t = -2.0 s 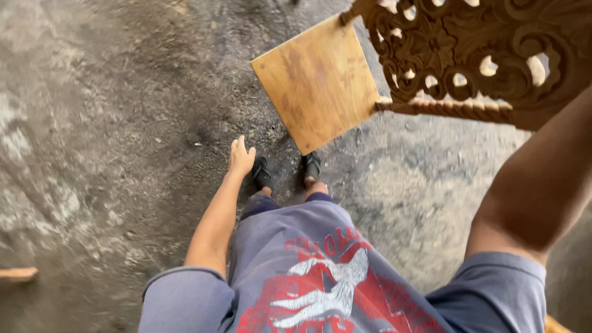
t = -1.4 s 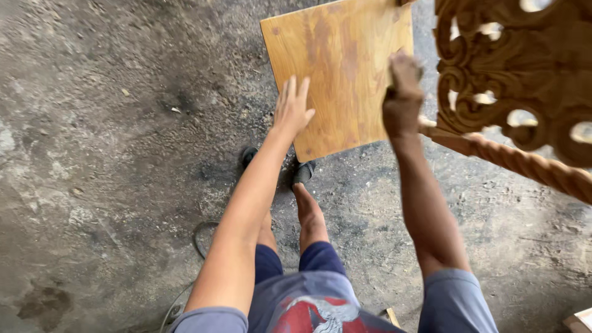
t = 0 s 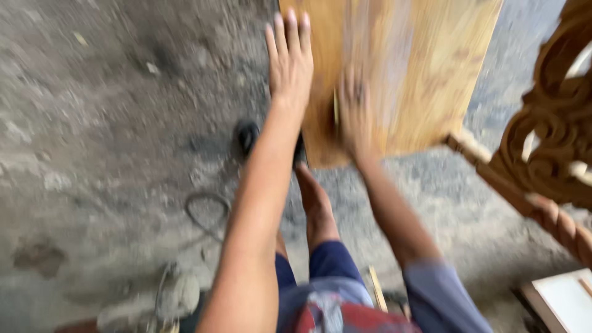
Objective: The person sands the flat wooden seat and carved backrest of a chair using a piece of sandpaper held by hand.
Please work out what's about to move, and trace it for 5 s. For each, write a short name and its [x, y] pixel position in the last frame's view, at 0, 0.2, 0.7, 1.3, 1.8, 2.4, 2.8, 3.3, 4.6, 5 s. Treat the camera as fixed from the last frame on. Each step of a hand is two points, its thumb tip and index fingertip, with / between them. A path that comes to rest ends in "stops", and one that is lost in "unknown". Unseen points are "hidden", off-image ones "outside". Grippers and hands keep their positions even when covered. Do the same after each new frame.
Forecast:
folded piece of sandpaper: [344, 104] [355, 45] hidden hidden outside outside [293, 30] [299, 98] hidden [297, 5]
left hand: [303, 44]/[304, 10] [306, 50]/[306, 13] [311, 37]/outside [312, 26]/outside [312, 24]/outside [313, 11]/outside outside outside [307, 132]/[297, 122] [307, 124]/[300, 116]
right hand: [340, 104]/[343, 81] [354, 64]/[350, 31] [373, 23]/outside [368, 16]/outside outside outside [293, 51]/[295, 17] [293, 91]/[303, 74] [299, 26]/[301, 13] [284, 48]/[296, 20]

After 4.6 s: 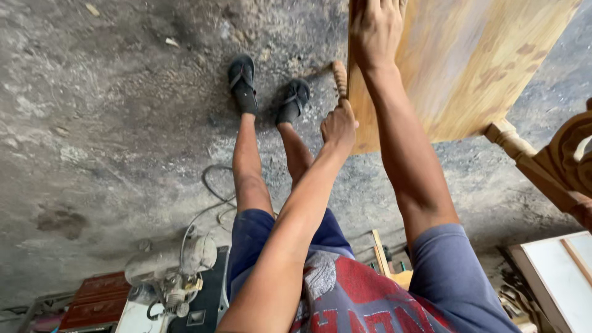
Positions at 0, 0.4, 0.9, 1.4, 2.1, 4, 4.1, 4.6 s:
folded piece of sandpaper: hidden outside outside [380, 21] outside [382, 165] [380, 132] [383, 114]
left hand: [352, 124]/[342, 113] [353, 115]/[345, 106] [356, 124]/[342, 108] [356, 114]/[345, 91] [356, 123]/[346, 110] outside outside [414, 70]/[432, 49]
right hand: [364, 16]/[366, 0] [351, 45]/[367, 14] [351, 11]/outside [353, 17]/outside [352, 22]/outside [368, 162]/[380, 146] [359, 142]/[378, 124] [395, 127]/[388, 113]

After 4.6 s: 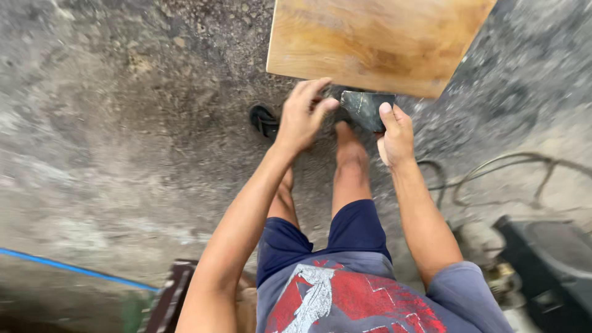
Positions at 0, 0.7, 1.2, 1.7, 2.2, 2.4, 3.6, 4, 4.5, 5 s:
folded piece of sandpaper: [366, 109] [420, 112] [396, 98] [399, 104] [358, 97] [407, 94] hidden [426, 92] [408, 93] [392, 94]
left hand: [327, 97]/[319, 77] [362, 69]/[392, 29] [338, 43]/outside [333, 52]/outside [334, 56]/outside [329, 54]/outside [329, 47]/outside [336, 46]/outside [331, 46]/outside [322, 45]/outside
right hand: [384, 104]/[371, 100] [413, 124]/[440, 114] [379, 67]/[394, 88] [371, 71]/[395, 95] [340, 67]/[384, 88] [412, 64]/[428, 90] [405, 57]/[416, 80] [415, 55]/[437, 84] [401, 63]/[428, 81] [373, 63]/[391, 85]

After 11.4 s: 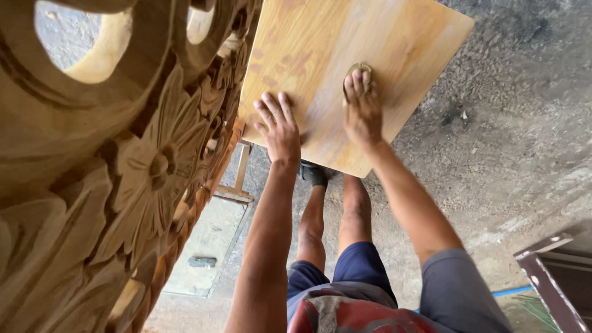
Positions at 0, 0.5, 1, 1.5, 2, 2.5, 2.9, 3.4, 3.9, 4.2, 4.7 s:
folded piece of sandpaper: [359, 79] [403, 17] [393, 81] [383, 153] [346, 148] outside outside outside outside outside outside
left hand: [283, 124]/[279, 90] [284, 121]/[281, 90] [284, 122]/[280, 92] [330, 153]/[329, 145] [324, 148]/[324, 146] [313, 75]/[298, 51] [309, 75]/[299, 51] [306, 86]/[303, 57] [307, 79]/[303, 48] [307, 86]/[304, 56] [305, 75]/[300, 45]
right hand: [355, 53]/[364, 27] [378, 30]/[388, 17] unknown

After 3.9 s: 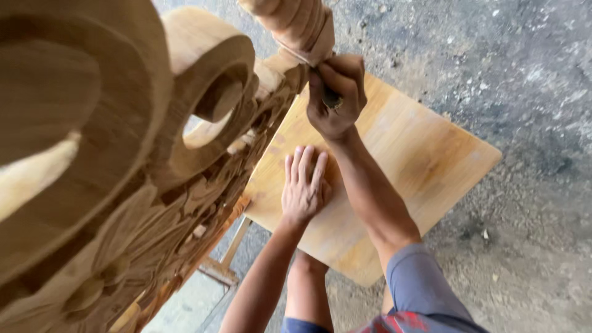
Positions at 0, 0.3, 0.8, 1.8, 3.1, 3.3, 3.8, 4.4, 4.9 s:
folded piece of sandpaper: [327, 91] [324, 90] [324, 75] [322, 79] [336, 115] [332, 67] [330, 251] [212, 264] [220, 253]
left hand: [322, 173]/[323, 146] [320, 179]/[323, 152] [321, 169]/[321, 142] [315, 177]/[314, 147] [316, 183]/[313, 154] [316, 180]/[313, 149] [311, 247]/[314, 239] [250, 302]/[245, 286] [202, 259]/[191, 250]
right hand: [315, 66]/[324, 67] [314, 67]/[324, 71] [312, 61]/[320, 63] [304, 63]/[315, 65] [322, 93]/[332, 100] [316, 63]/[326, 69] [323, 249]/[329, 241] [203, 256]/[198, 256] [210, 243]/[208, 244]

